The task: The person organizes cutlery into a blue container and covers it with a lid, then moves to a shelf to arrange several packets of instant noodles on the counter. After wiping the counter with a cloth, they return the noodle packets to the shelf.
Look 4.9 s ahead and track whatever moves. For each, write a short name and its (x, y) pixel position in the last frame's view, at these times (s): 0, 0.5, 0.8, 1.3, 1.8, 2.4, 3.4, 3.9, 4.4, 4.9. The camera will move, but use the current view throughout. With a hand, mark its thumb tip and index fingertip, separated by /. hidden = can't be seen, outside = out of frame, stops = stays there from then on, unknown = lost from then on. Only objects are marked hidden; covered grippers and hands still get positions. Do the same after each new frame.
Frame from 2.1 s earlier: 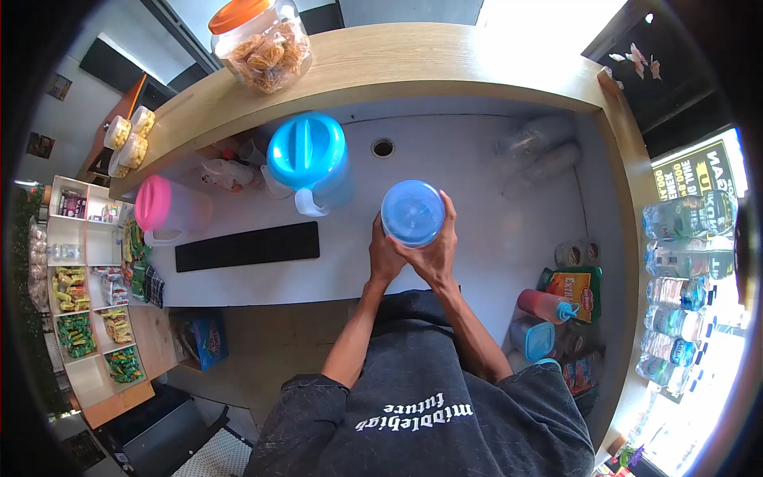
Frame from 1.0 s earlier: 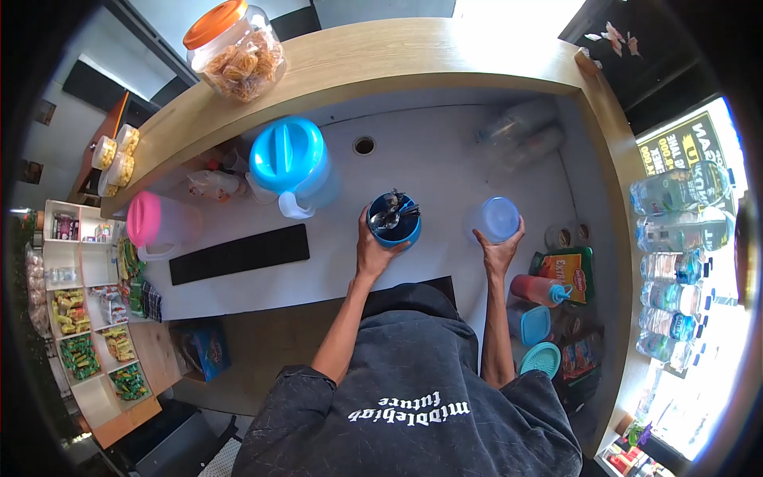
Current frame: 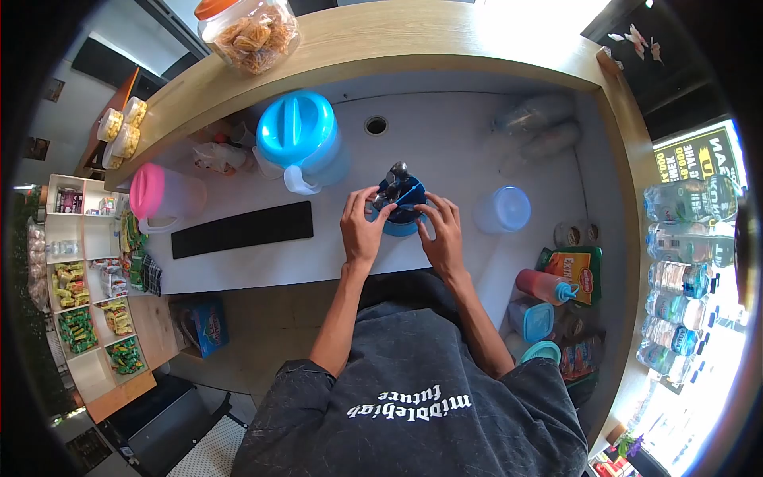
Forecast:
metal spoon: hidden hidden hidden hidden hidden hidden hidden (424, 206) (427, 183) (412, 181)
left hand: (392, 203)/(377, 187) (389, 225)/(384, 217) (385, 219)/(380, 213) (377, 204)/(373, 198) (373, 194)/(371, 190) (385, 198)/(383, 189) (381, 221)/(375, 210) (377, 218)/(372, 209) (375, 218)/(371, 210) (371, 215)/(367, 208)
right hand: (418, 221)/(421, 205) (418, 209)/(417, 201) (414, 211)/(412, 201) (428, 199)/(424, 185) (409, 204)/(396, 187) (429, 190)/(429, 172) (414, 216)/(409, 204) (442, 211)/(440, 206) (463, 189)/(458, 183) (440, 181)/(432, 174)

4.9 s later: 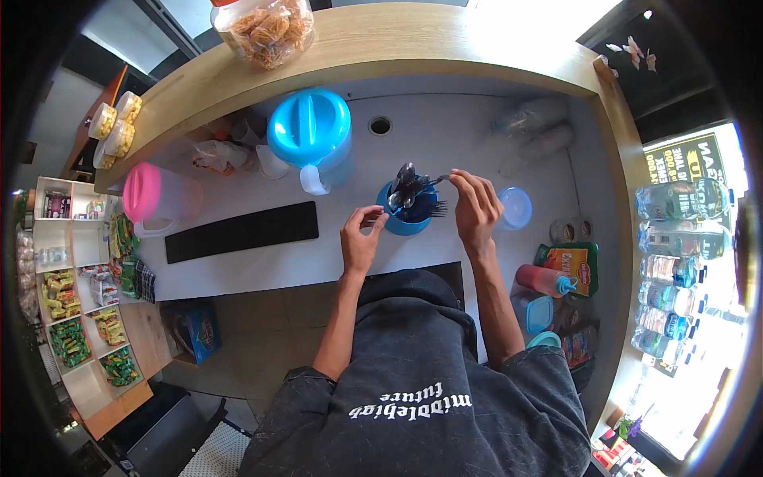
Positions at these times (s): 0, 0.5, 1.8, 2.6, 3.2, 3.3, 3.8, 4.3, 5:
metal spoon: hidden hidden (438, 196) (403, 192) hidden hidden hidden hidden hidden
metal fork: hidden hidden hidden hidden hidden hidden (418, 179) (426, 168) (433, 203)
left hand: (386, 215)/(381, 209) (393, 214)/(387, 207) (390, 214)/(384, 209) (392, 210)/(383, 197) (406, 203)/(401, 186) (404, 201)/(400, 184) (399, 209)/(394, 190) (398, 207)/(393, 191) (398, 209)/(388, 188)
right hand: (459, 184)/(454, 177) (443, 189)/(434, 177) (473, 192)/(470, 184) (416, 206)/(405, 184) (432, 196)/(426, 179) (428, 200)/(423, 184) (428, 184)/(416, 176) (443, 167)/(440, 161) (444, 213)/(440, 205)

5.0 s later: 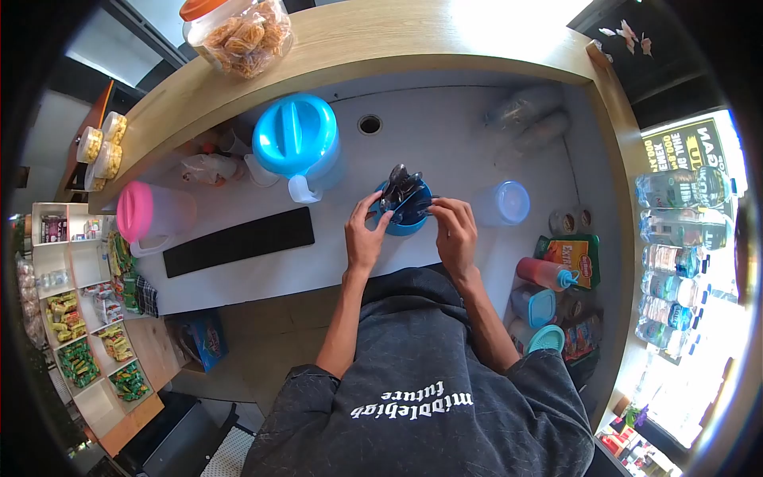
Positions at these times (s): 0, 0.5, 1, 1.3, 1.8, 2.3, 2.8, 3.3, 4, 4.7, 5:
metal fork: hidden (403, 175) (416, 172) (449, 182) (420, 203) hidden hidden hidden hidden hidden hidden
metal fork: hidden hidden hidden hidden hidden (403, 177) (421, 177) (441, 203) hidden hidden hidden
right hand: (438, 214)/(433, 207) (423, 189)/(412, 172) (436, 163)/(432, 159) (482, 182)/(480, 178) (425, 217)/(421, 209) (418, 184)/(408, 171) (443, 174)/(438, 169) (465, 207)/(464, 203) (417, 210)/(415, 191) (404, 206)/(399, 194) (413, 197)/(421, 166)

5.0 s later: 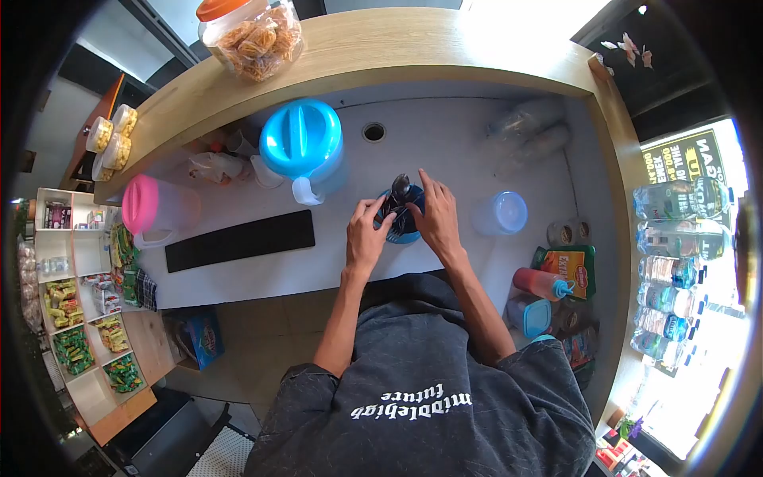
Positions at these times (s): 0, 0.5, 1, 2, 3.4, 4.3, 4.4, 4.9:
translucent blue tall lid: (503, 213) (503, 213) (503, 213) (503, 213) (503, 213) (512, 209) (495, 203) (438, 189)
left hand: (392, 215)/(384, 196) (391, 190)/(395, 180) (374, 204)/(377, 188) (383, 203)/(384, 191) (419, 223)/(406, 181) (413, 247)/(382, 194) (407, 251)/(378, 199) (400, 239)/(379, 194)
right hand: (412, 203)/(422, 173) (416, 204)/(419, 182) (409, 214)/(402, 199) (444, 200)/(444, 189) (406, 204)/(403, 193) (500, 207)/(534, 202) (502, 208)/(529, 197) (449, 193)/(464, 156)

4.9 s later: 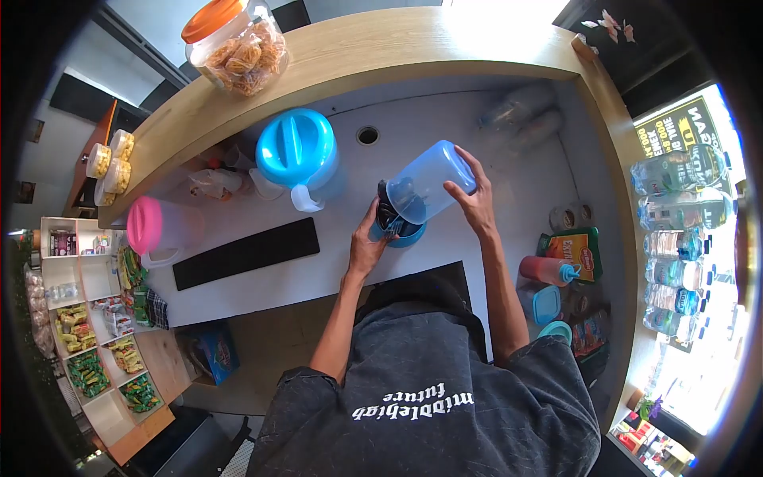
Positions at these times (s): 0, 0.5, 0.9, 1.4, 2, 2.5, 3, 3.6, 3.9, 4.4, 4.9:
translucent blue tall lid: (430, 182) (426, 176) (414, 194) (416, 193) (417, 193) (432, 173) (427, 180) (449, 181) (435, 193) (411, 194) (401, 199)
blue cutlery container: (402, 228) (401, 226) (401, 234) (399, 234) (392, 232) (399, 221) (403, 228) (400, 221) (397, 226) (398, 232) (380, 231)
left hand: (402, 238)/(377, 195) (404, 235)/(376, 191) (402, 233)/(374, 195) (397, 225)/(375, 193) (398, 229)/(376, 195) (405, 231)/(376, 182) (410, 227)/(394, 185) (413, 226)/(392, 186) (409, 226)/(393, 187) (409, 226)/(372, 180) (406, 247)/(368, 191)
right hand: (444, 187)/(456, 150) (437, 179)/(451, 142) (407, 231)/(415, 168) (411, 235)/(423, 168) (408, 234)/(415, 170) (441, 184)/(462, 141) (442, 184)/(449, 145) (468, 191)/(482, 152) (451, 202)/(469, 170) (407, 228)/(422, 171) (393, 239)/(400, 179)

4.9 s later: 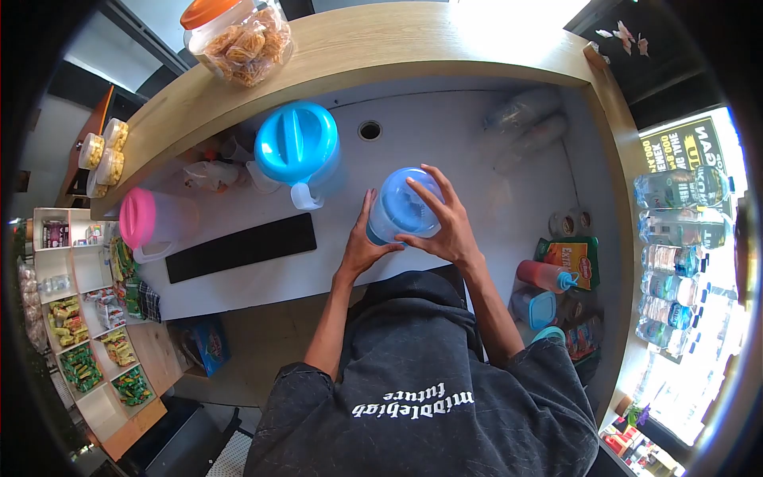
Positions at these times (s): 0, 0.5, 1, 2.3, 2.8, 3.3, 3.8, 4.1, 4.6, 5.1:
translucent blue tall lid: (407, 204) (406, 204) (402, 205) (394, 213) (395, 199) (389, 132) (391, 132) (391, 126) stops
blue cutlery container: (384, 236) (381, 239) (380, 236) (389, 238) (395, 230) (394, 176) (398, 177) (397, 172) (396, 169) (377, 165)
left hand: (407, 249)/(369, 190) (394, 239)/(365, 192) (397, 248)/(369, 194) (406, 241)/(379, 201) (395, 237)/(369, 197) (397, 168)/(361, 141) (400, 170)/(363, 143) (398, 164)/(359, 141) (395, 161)/(359, 141) (337, 257)/(342, 248)
right hand: (396, 243)/(406, 182) (395, 241)/(410, 179) (390, 247)/(397, 186) (368, 234)/(405, 188) (394, 238)/(409, 187) (391, 176)/(403, 128) (395, 178)/(404, 130) (396, 173)/(403, 124) (393, 169)/(404, 124) (382, 224)/(381, 206)

